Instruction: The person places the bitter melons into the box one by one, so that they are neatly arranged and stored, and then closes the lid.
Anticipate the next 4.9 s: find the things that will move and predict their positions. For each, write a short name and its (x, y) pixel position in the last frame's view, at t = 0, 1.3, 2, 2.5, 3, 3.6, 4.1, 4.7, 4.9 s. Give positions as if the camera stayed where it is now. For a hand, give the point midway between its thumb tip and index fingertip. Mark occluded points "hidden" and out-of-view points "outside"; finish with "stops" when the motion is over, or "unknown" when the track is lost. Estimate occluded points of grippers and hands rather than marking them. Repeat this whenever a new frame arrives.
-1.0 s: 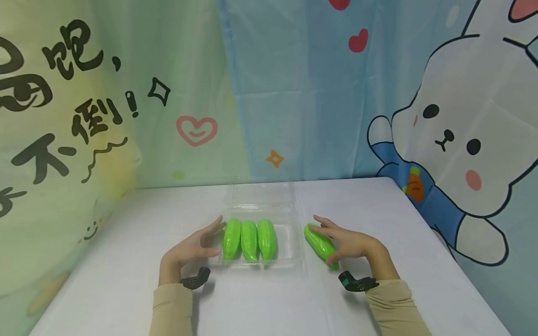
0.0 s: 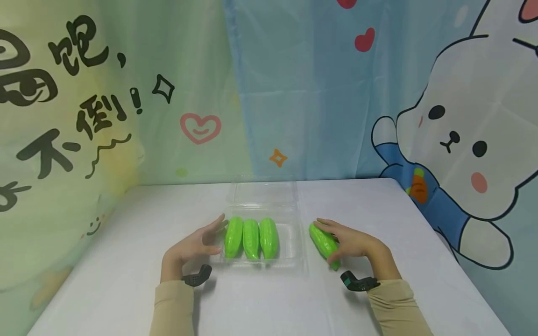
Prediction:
green bitter melon: (324, 245) (331, 243) (329, 244) (328, 244) (329, 243) (329, 239) (327, 231) (324, 225) (323, 223)
right hand: (325, 239) (337, 236) (333, 237) (332, 237) (334, 236) (334, 233) (333, 225) (331, 220) (330, 218)

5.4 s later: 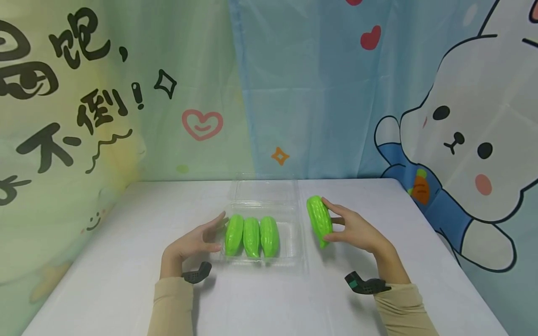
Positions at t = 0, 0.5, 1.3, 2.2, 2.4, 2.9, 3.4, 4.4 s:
green bitter melon: (319, 219) (312, 216) (296, 219) (292, 222) (290, 223) (289, 225) stops
right hand: (326, 216) (318, 212) (303, 216) (297, 219) (296, 220) (295, 223) (294, 225) (295, 228)

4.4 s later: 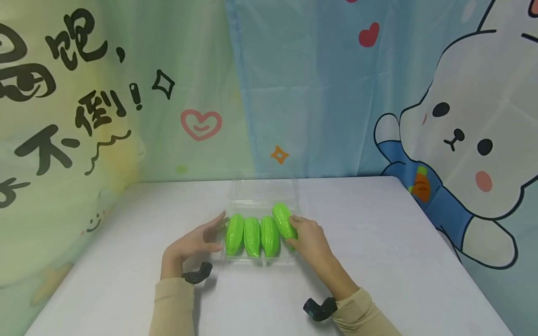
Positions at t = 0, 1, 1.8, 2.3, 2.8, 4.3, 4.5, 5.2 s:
green bitter melon: (285, 225) (286, 232) (286, 234) stops
right hand: (295, 228) (295, 237) (290, 230) (291, 232) (291, 232) (308, 195) (305, 193) (302, 194)

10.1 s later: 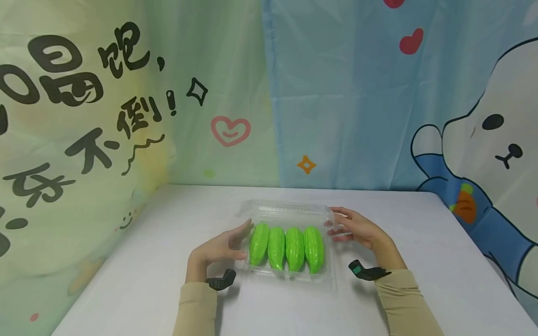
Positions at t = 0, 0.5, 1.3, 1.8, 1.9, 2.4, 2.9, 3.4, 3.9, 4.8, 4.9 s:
left hand: (258, 235) (255, 228) (255, 223) (254, 225) (253, 226) (251, 234) (251, 240) (249, 245) (250, 251) stops
right hand: (334, 210) (332, 214) (331, 218) (334, 218) (334, 221) (333, 227) (335, 237) (337, 250) (336, 250) (336, 261) (336, 261)

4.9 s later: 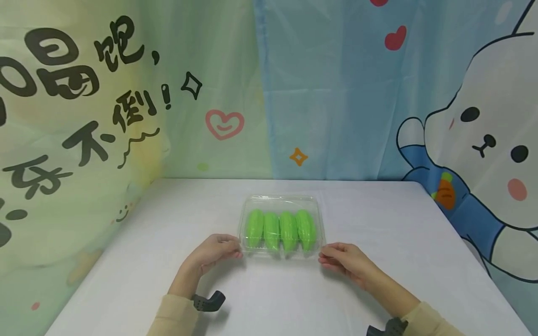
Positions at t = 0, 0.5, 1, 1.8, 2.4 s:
right hand: (327, 246) (327, 247) (327, 247) (329, 242) (335, 239)

